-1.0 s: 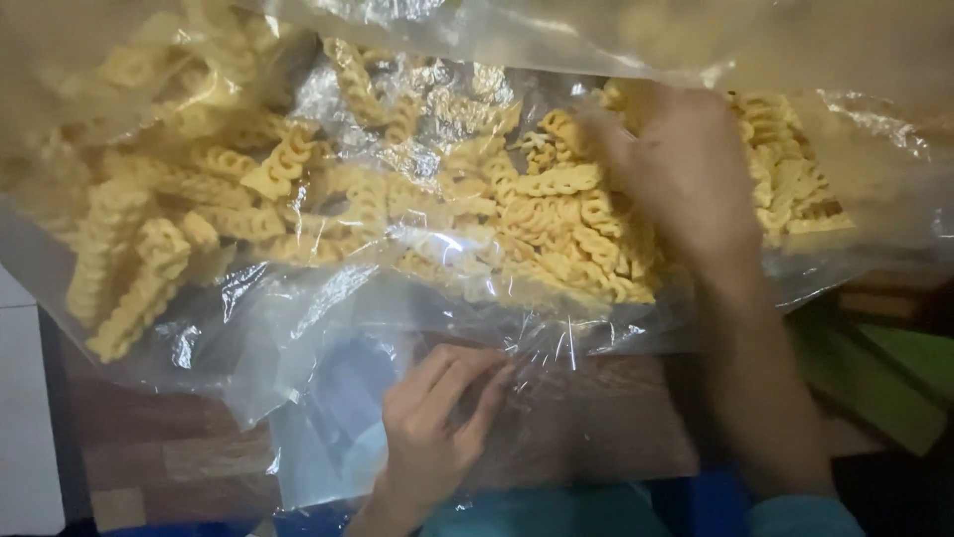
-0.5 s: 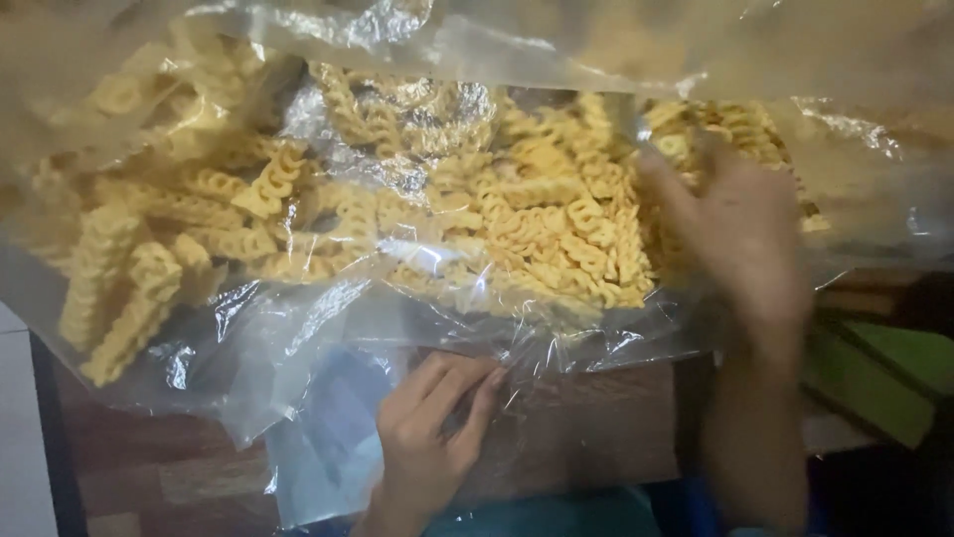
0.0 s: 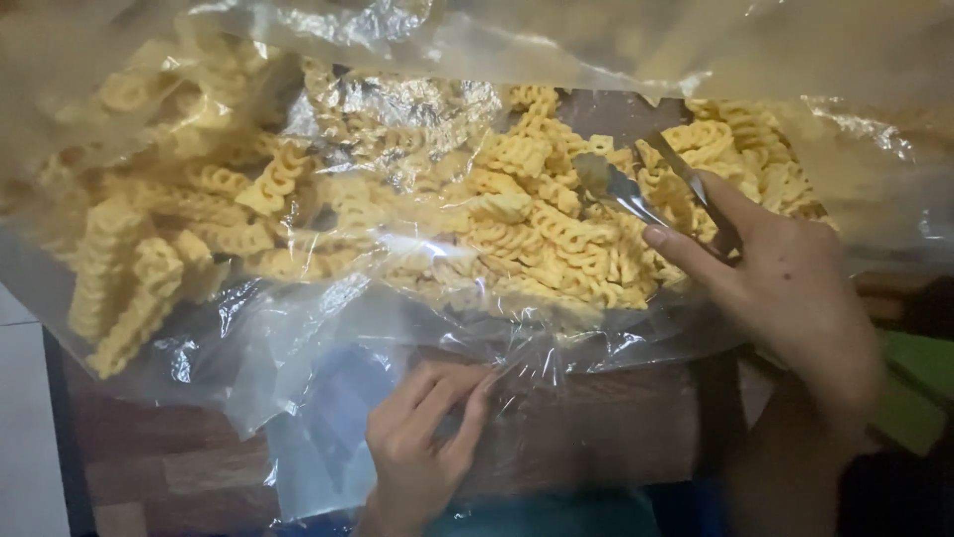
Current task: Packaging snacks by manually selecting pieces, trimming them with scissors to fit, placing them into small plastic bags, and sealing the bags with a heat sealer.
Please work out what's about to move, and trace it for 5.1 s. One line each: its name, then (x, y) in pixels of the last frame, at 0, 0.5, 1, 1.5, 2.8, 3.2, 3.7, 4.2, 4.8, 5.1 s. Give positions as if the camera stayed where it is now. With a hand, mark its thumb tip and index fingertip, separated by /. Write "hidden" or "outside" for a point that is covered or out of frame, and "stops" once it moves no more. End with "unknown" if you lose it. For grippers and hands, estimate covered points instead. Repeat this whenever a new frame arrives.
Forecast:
metal tongs: (659, 188) (642, 209) (643, 255) (738, 157) (680, 163) (651, 170) (685, 186) (621, 191) (714, 300) (709, 418)
small clear plastic bag: (529, 376) (520, 378) (525, 373) (515, 389) (498, 380) (499, 382) (478, 377) (501, 398) (529, 358) (554, 342)
long yellow lattice snack piece: hidden hidden hidden hidden hidden hidden (595, 135) (568, 134) (636, 192) (615, 339)
left hand: (483, 379)/(488, 381) (480, 389)/(482, 387) (483, 389)/(483, 389) (474, 399)/(474, 400) (454, 396)/(458, 397) (458, 407)/(467, 403) (471, 420)/(472, 426) (480, 431)/(484, 431) (525, 362)/(524, 359) (549, 348)/(543, 351)
right hand: (649, 231)/(679, 172) (621, 220)/(644, 184) (631, 288)/(649, 221) (710, 171)/(729, 187) (687, 210)/(703, 181) (664, 196)/(668, 180) (682, 209)/(695, 187) (632, 217)/(640, 184) (736, 343)/(735, 292) (745, 461)/(717, 399)

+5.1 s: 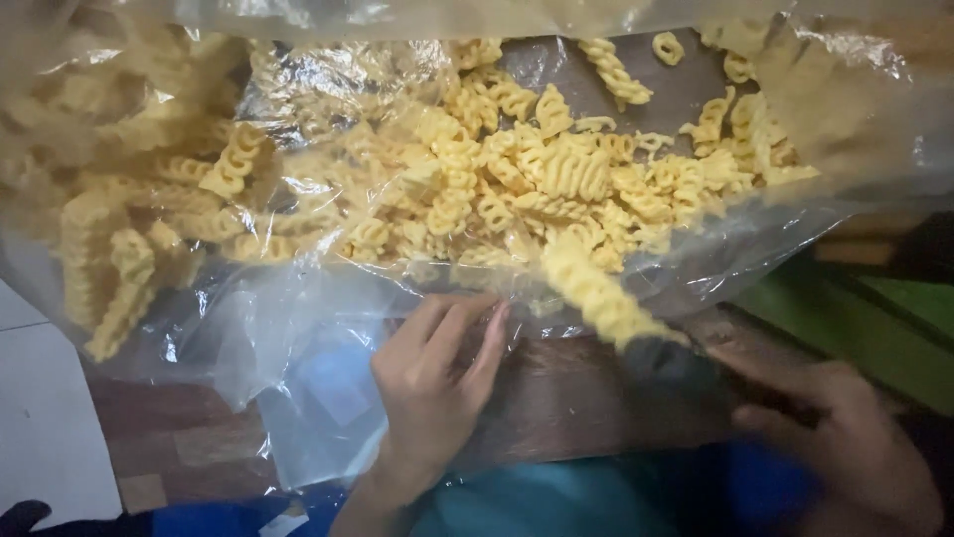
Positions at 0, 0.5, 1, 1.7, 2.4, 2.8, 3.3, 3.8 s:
metal tongs: (701, 376) (704, 406) (652, 346) (634, 386) (645, 132) (762, 387) (757, 473) (686, 392)
small clear plastic bag: (507, 298) (522, 285) (574, 323) (519, 374) (432, 366) (469, 375) (546, 410) (527, 386)
long yellow lattice snack piece: (599, 298) (592, 348) (548, 269) (479, 345) (364, 319) (381, 325) (460, 360) (506, 357)
long yellow lattice snack piece: (614, 70) (614, 70) (614, 70) (614, 70) (598, 68) (657, 285) (604, 437) (480, 332)
left hand: (502, 305)/(496, 308) (536, 319)/(527, 309) (662, 412)/(660, 385) (473, 365)/(461, 332) (344, 331)/(358, 305) (365, 337)/(377, 308) (452, 371)/(448, 343) (469, 367)/(445, 327)
right hand: (737, 418)/(711, 356) (728, 442)/(700, 383) (667, 391)/(656, 337) (643, 430)/(625, 342) (630, 159)/(654, 130) (775, 434)/(747, 360) (777, 502)/(726, 437) (683, 438)/(650, 337)

